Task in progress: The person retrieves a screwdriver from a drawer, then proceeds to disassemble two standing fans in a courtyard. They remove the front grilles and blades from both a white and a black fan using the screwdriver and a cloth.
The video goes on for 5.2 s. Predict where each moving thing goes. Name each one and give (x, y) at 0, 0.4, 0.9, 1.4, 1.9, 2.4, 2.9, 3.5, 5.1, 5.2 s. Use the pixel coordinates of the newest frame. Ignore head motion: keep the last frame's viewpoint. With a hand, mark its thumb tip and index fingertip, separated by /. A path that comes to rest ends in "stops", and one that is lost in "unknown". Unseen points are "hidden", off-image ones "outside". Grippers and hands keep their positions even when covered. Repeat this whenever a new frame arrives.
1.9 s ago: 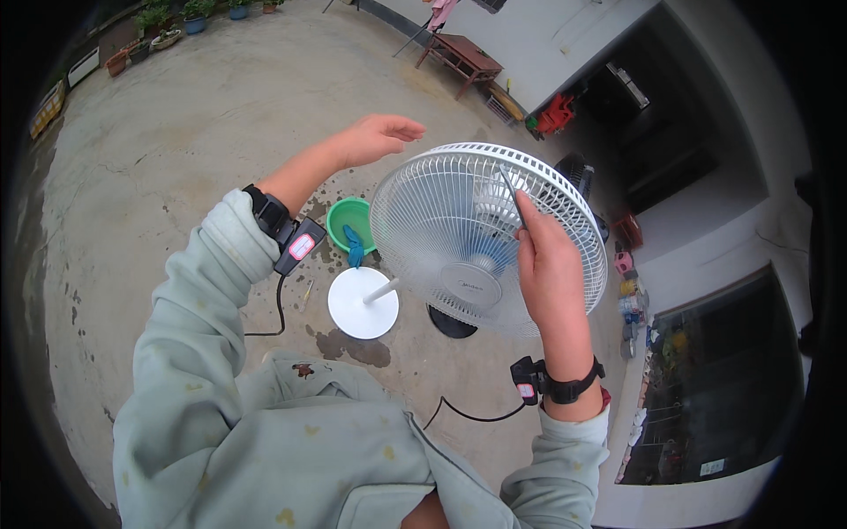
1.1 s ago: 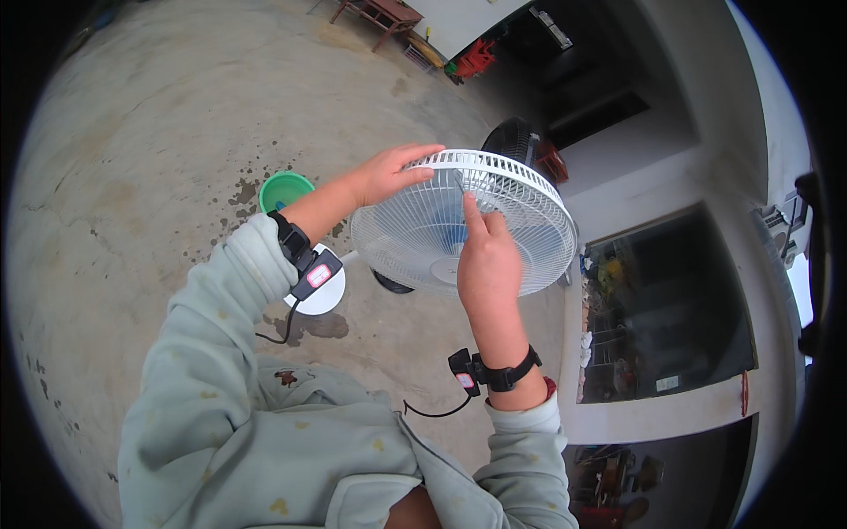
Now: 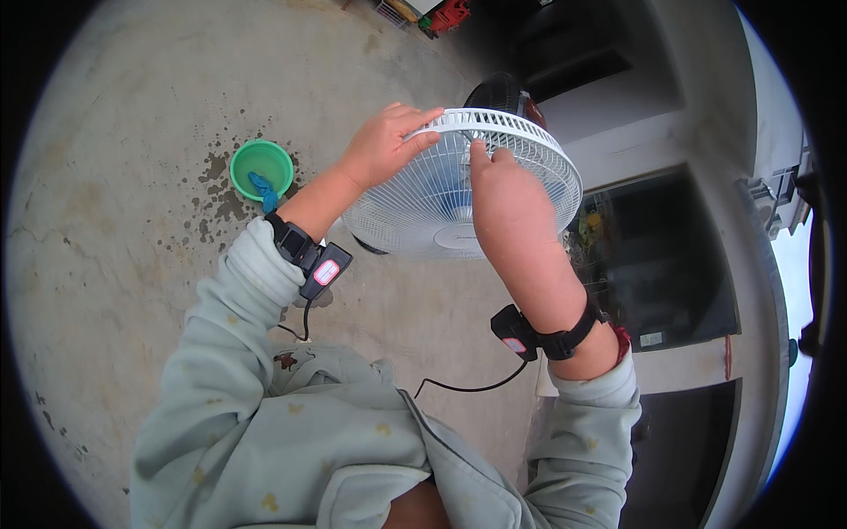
black-handled screwdriver: (472, 140) (489, 133) (493, 113) (538, 132) (458, 198) (486, 195) (574, 206) (576, 165) (424, 301) (418, 301)
left hand: (432, 138)/(440, 110) (434, 141)/(443, 114) (419, 132)/(415, 111) (409, 124)/(413, 115) (408, 131)/(416, 121) (408, 129)/(414, 123) (418, 131)/(421, 124) (430, 139)/(432, 133) (334, 190)/(333, 175) (332, 190)/(332, 174)
right hand: (489, 188)/(487, 151) (521, 134)/(492, 133) (513, 119)/(484, 122) (532, 149)/(536, 134) (460, 206)/(470, 179) (498, 218)/(496, 200) (503, 209)/(505, 208) (508, 190)/(507, 191) (424, 304)/(414, 291) (415, 306)/(405, 293)

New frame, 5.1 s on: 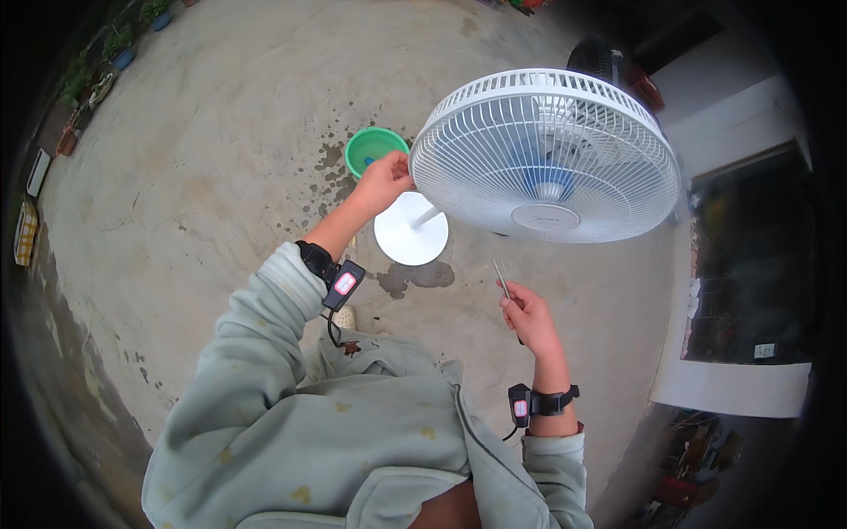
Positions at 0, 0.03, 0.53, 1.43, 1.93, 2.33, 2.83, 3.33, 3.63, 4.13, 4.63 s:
black-handled screwdriver: (507, 294) (501, 293) (428, 248) (414, 224) (402, 199) (381, 202) (381, 195) (380, 193) (396, 236) (435, 253) (455, 249)
left hand: (414, 180)/(414, 164) (413, 179)/(413, 163) (406, 171)/(408, 155) (408, 178)/(419, 163) (403, 164)/(414, 153) (408, 176)/(419, 166) (406, 178)/(420, 168) (407, 168)/(418, 159) (400, 155)/(403, 153) (390, 156)/(395, 160) (405, 200)/(400, 185)
right hand: (505, 297)/(498, 282) (496, 298)/(489, 283) (427, 261)/(419, 239) (412, 241)/(414, 214) (395, 218)/(399, 198) (371, 199)/(381, 190) (368, 198)/(365, 194) (372, 193)/(366, 191) (389, 241)/(385, 241) (428, 261)/(424, 251) (452, 256)/(458, 239)

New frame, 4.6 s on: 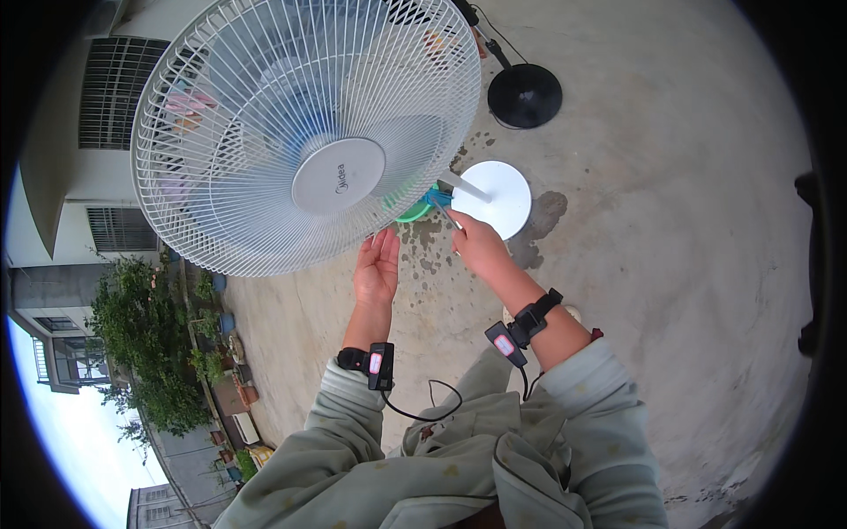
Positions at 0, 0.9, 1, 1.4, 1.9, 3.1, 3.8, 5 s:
black-handled screwdriver: (455, 222) (451, 229) (450, 225) (440, 228) (432, 209) hidden (684, 301) (680, 172)
left hand: (375, 242)/(371, 232) (400, 220)/(398, 207) (398, 220)/(396, 207) (395, 218)/(394, 206) (403, 215)/(401, 202) (435, 218)/(466, 202) (539, 244)/(538, 247) (255, 304)/(263, 294)
right hand: (456, 231)/(450, 209) (453, 237)/(447, 215) (452, 235)/(446, 214) (446, 237)/(439, 215) (447, 233)/(441, 211) (538, 229)/(537, 232) (681, 290)/(677, 291) (675, 171)/(666, 160)

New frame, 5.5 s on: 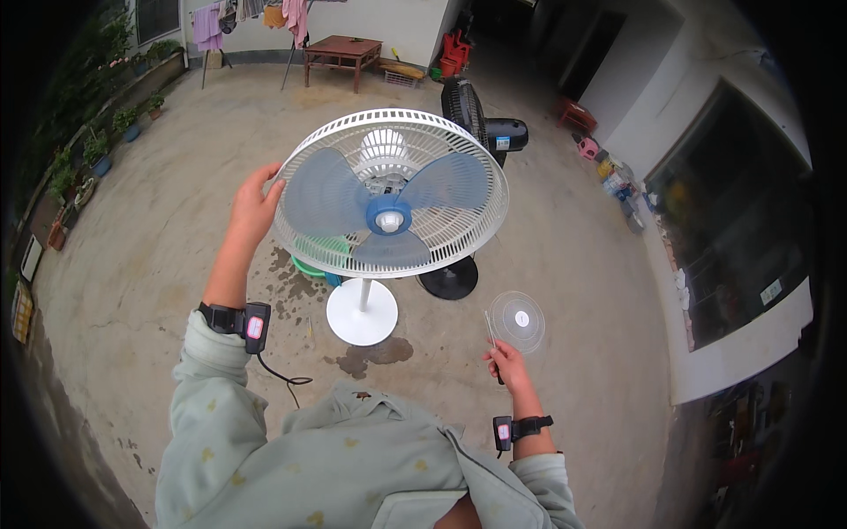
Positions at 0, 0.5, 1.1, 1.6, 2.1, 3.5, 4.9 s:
black-handled screwdriver: (494, 344) (512, 411) (547, 400) (566, 325) (563, 183) hidden (573, 128)
black standing fan: (472, 122) (472, 122) (472, 122) (472, 122) (472, 122) (522, 134) (538, 129)
left hand: (280, 182)/(279, 163) (262, 223)/(259, 209) (485, 281)/(491, 276) (490, 207)/(472, 200) (449, 158)/(421, 155) (573, 164)/(569, 140) (481, 125)/(473, 125)
right hand: (492, 350)/(488, 341) (512, 408)/(508, 404) (545, 400)/(543, 396) (565, 332)/(562, 327) (560, 187)/(554, 186) (523, 121)/(516, 126) (569, 130)/(563, 118)

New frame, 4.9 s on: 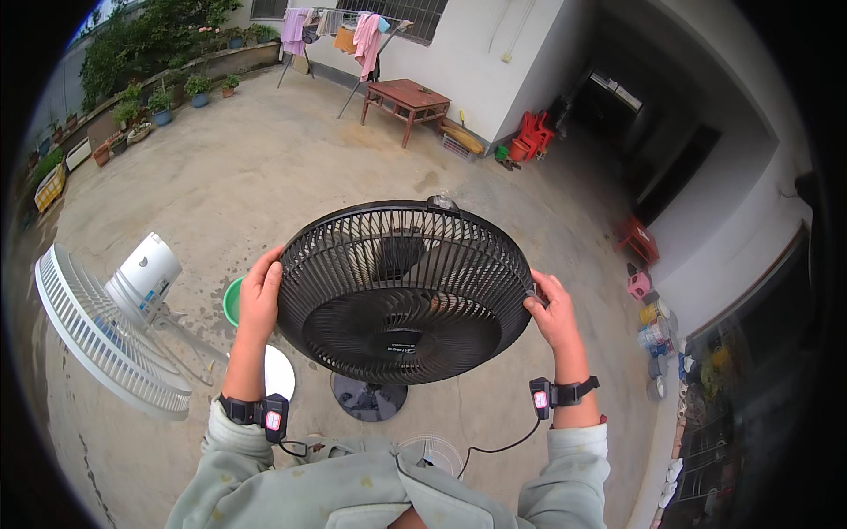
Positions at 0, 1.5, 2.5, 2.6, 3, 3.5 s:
black-handled screwdriver: (535, 296) (532, 316) (513, 358) (513, 357) (516, 353) (518, 342)
black standing fan: (404, 291) (411, 298) (446, 300) (444, 301) (439, 307) (425, 309)
left hand: (273, 258)/(284, 252) (442, 214)/(431, 221) (437, 192)/(397, 210) (434, 194)/(394, 214) (401, 262)/(408, 228) (401, 242)/(423, 210)
right hand: (519, 300)/(528, 270) (513, 317)/(525, 280) (495, 348)/(511, 300) stops

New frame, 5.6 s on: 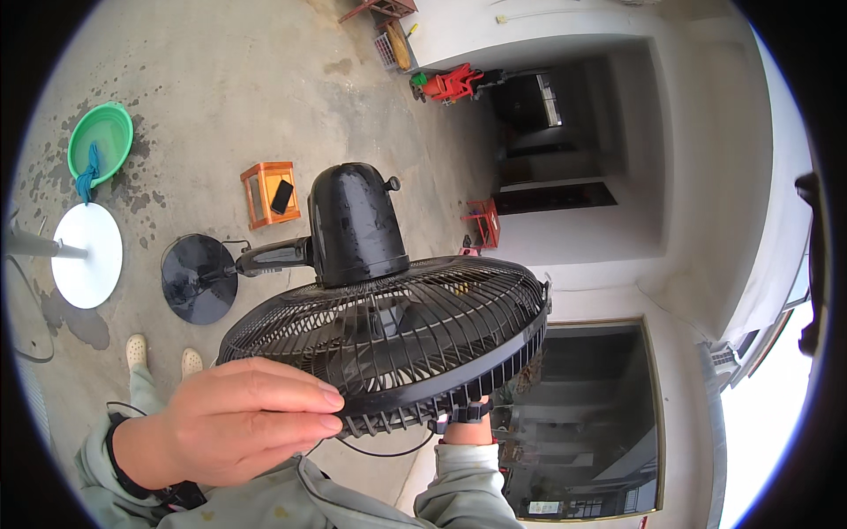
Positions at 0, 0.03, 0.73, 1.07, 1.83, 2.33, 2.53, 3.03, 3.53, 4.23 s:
black-handled screwdriver: hidden hidden hidden hidden hidden hidden (453, 322) (476, 297) (414, 327) (366, 372)
black standing fan: (381, 331) (382, 333) (385, 342) (388, 343) (385, 344) (374, 295) (369, 289) (363, 259) (334, 267) (268, 250)
left hand: (317, 441)/(332, 422) (311, 439)/(327, 420) (282, 440)/(280, 409) (269, 434)/(283, 422) (264, 432)/(275, 412) (223, 376)/(221, 348) (231, 385)/(217, 341) (172, 282)/(160, 230) (148, 138)/(153, 94) (180, 58)/(193, 59)
right hand: (478, 319)/(467, 308) (478, 320)/(468, 308) (482, 330)/(473, 319) (482, 336)/(473, 325) (479, 328)/(471, 316) (484, 295)/(473, 282) (489, 287)/(472, 282) (476, 305)/(463, 295) (403, 339)/(396, 323) (362, 388)/(361, 368)

